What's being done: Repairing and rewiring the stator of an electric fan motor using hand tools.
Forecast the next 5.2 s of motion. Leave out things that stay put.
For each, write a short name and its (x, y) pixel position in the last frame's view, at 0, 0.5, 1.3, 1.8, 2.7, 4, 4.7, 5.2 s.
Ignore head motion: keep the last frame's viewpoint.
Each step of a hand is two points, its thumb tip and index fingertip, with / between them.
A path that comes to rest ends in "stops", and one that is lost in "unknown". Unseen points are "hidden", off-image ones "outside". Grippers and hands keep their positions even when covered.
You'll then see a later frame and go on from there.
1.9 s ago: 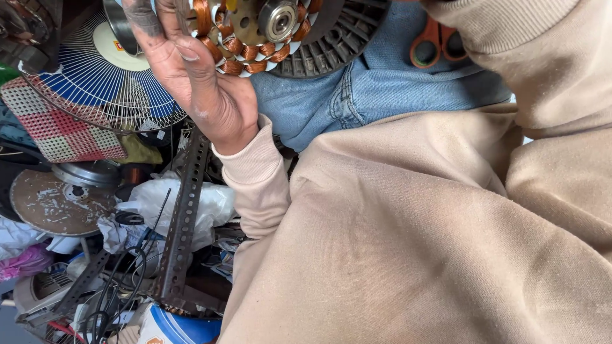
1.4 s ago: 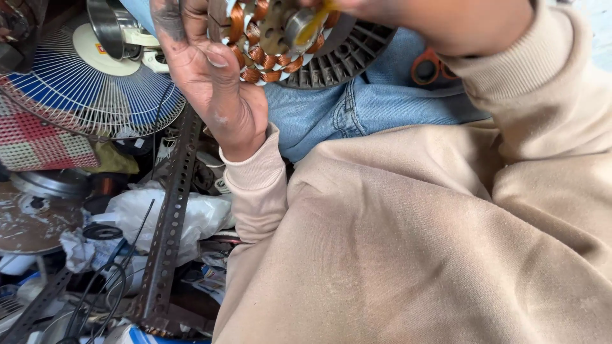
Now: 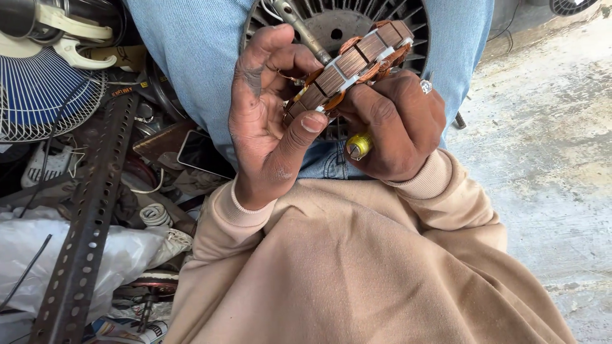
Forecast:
copper-wound fan stator with shaft: (349, 67) (350, 64) (332, 65) (311, 72) (322, 68) (330, 63) (310, 75) (311, 75)
yellow-handled screwdriver: (360, 145) (367, 145) (384, 155) (367, 148) (371, 144) (393, 148) (376, 158) (378, 159)
left hand: (322, 122)/(280, 34) (321, 119)/(279, 31) (312, 116)/(276, 30) (308, 112)/(264, 24) (314, 108)/(266, 26) (313, 113)/(267, 23) (308, 111)/(256, 29) (307, 112)/(257, 31)
right hand: (329, 97)/(351, 84) (343, 88)/(356, 83) (347, 102)/(346, 88) (346, 86)/(349, 86) (356, 90)/(358, 87) (340, 107)/(363, 84) (335, 103)/(357, 100) (336, 106)/(360, 111)

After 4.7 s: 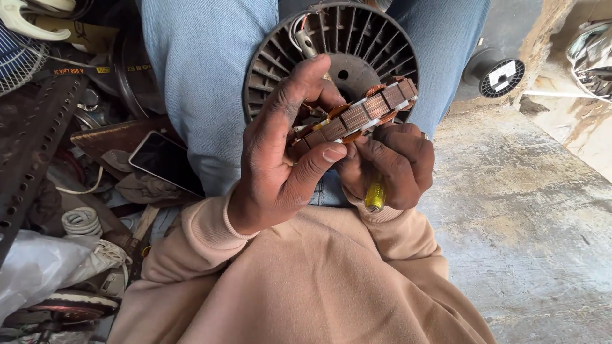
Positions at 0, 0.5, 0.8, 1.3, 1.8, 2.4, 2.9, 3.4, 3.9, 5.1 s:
copper-wound fan stator with shaft: (354, 117) (354, 117) (357, 115) (353, 116) (346, 124) (360, 119) (372, 118) (377, 117) stops
yellow-handled screwdriver: (376, 192) (375, 193) (383, 203) (403, 197) (394, 187) (406, 179) (404, 179) (409, 179) stops
left hand: (343, 146)/(314, 67) (343, 146)/(314, 69) (345, 147)/(321, 63) (336, 145)/(321, 89) (325, 154)/(316, 93) (364, 165)/(345, 144) (361, 169)/(354, 149) (359, 153)/(357, 150) (358, 160)/(352, 152) (361, 150)/(357, 149)
right hand: (345, 139)/(365, 140) (343, 141)/(363, 149) (348, 152)/(366, 161) (356, 157)/(385, 138) (345, 146)/(360, 141) (360, 152)/(366, 142) (367, 148)/(378, 135) (371, 145)/(382, 134) (379, 137)/(386, 128) (371, 147)/(381, 138)

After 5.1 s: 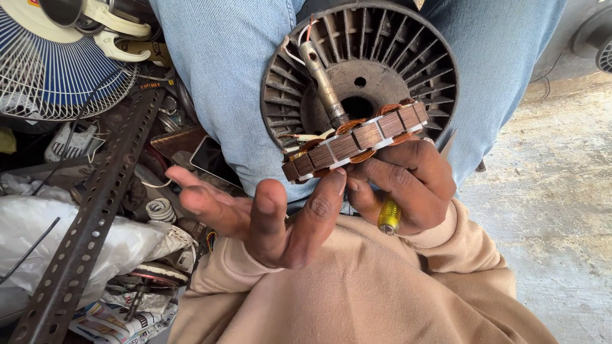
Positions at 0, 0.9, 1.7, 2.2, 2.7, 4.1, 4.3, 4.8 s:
yellow-handled screwdriver: (389, 215) (391, 214) (390, 215) (390, 215) (388, 216) (392, 221) (391, 220) (399, 223)
left hand: (331, 178)/(328, 177) (345, 187)/(339, 192) (340, 183)/(333, 186) (337, 186)/(334, 183) (325, 211)/(308, 187) (354, 200)/(337, 191) (357, 194)/(340, 191) (345, 195)/(336, 198)
right hand: (347, 173)/(359, 163) (354, 174)/(366, 161) (347, 172)/(352, 162) (344, 173)/(352, 163) (343, 176)/(353, 165) (342, 196)/(354, 182) (342, 187)/(354, 179) (353, 193)/(362, 182)

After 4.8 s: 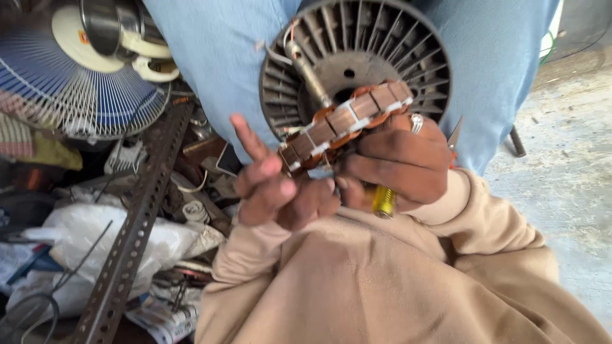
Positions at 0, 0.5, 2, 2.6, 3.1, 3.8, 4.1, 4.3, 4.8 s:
copper-wound fan stator with shaft: (345, 121) (318, 141) (313, 141) (322, 134) (322, 131) (322, 131) (320, 135) (319, 137) (315, 138)
yellow-handled screwdriver: (384, 200) (356, 218) (330, 209) (337, 203) (438, 223) (326, 269) (314, 261) stops
left hand: (334, 178)/(326, 181) (280, 194)/(245, 179) (296, 172)/(253, 154) (304, 168)/(257, 151) (320, 209)/(279, 223) (314, 223)/(326, 218) (303, 207)/(321, 221) (304, 202)/(320, 217) (309, 213)/(319, 219)
right hand: (338, 173)/(344, 162) (304, 174)/(320, 170) (301, 160)/(308, 148) (312, 158)/(311, 145) (389, 222)/(387, 204) (346, 237)/(355, 240) (316, 185)/(335, 160) (309, 189)/(329, 157) (305, 163)/(323, 144)

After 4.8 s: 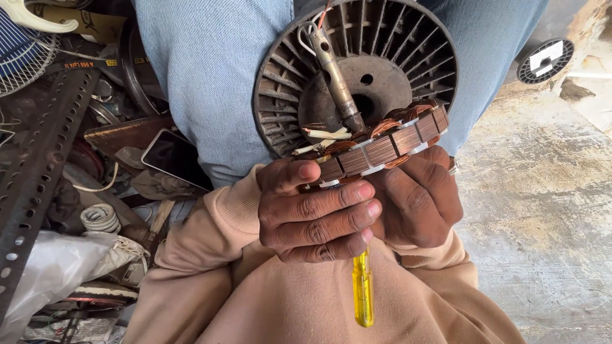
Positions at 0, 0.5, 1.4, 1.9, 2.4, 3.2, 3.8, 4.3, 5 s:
copper-wound fan stator with shaft: (373, 151) (372, 151) (375, 153) (377, 155) (373, 162) (377, 151) (359, 150) (351, 145) (357, 158)
yellow-handled screwdriver: (361, 278) (360, 278) (370, 280) (375, 286) (377, 301) (348, 312) (339, 214) stops
left hand: (350, 229)/(372, 236) (355, 229)/(378, 234) (356, 228)/(377, 235) (354, 222)/(377, 234) (353, 232)/(377, 244) (321, 242)/(332, 251) (328, 193)/(331, 181) (322, 178)/(323, 174) (319, 214)/(313, 209)
right hand: (351, 175)/(377, 157) (359, 177)/(381, 166) (356, 207)/(377, 179) (356, 207)/(378, 183) (357, 194)/(377, 184) (409, 204)/(429, 191) (344, 181)/(368, 177) (366, 191)/(382, 183) (373, 201)/(384, 182)

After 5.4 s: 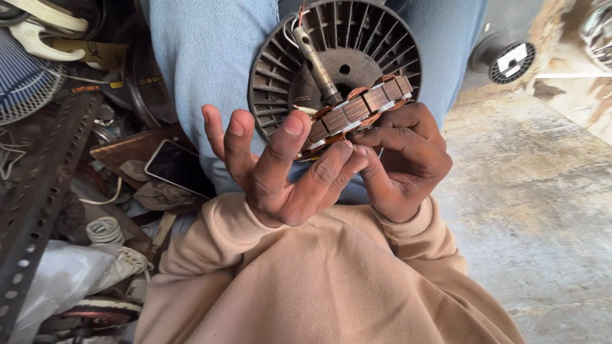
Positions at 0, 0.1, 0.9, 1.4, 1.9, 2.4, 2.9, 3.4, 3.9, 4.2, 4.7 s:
copper-wound fan stator with shaft: (351, 114) (355, 112) (368, 108) (366, 108) (363, 106) (363, 107) (364, 108) (363, 106) (365, 106) (366, 110) (375, 108)
left hand: (361, 155)/(346, 140) (352, 153)/(350, 137) (351, 157)/(348, 140) (347, 155)/(342, 141) (343, 158)/(329, 147) (344, 151)/(349, 142) (342, 156)/(344, 141) (346, 157)/(341, 141) (347, 160)/(341, 141) (336, 177)/(326, 165) (349, 150)/(357, 140)
right hand: (358, 145)/(364, 134) (360, 145)/(367, 134) (361, 154)/(370, 136) (361, 149)/(370, 132) (358, 147)/(369, 131) (361, 148)/(370, 133) (356, 151)/(368, 134) (354, 145)/(365, 128) (350, 142)/(366, 121) (357, 147)/(368, 128) (360, 150)/(371, 133)

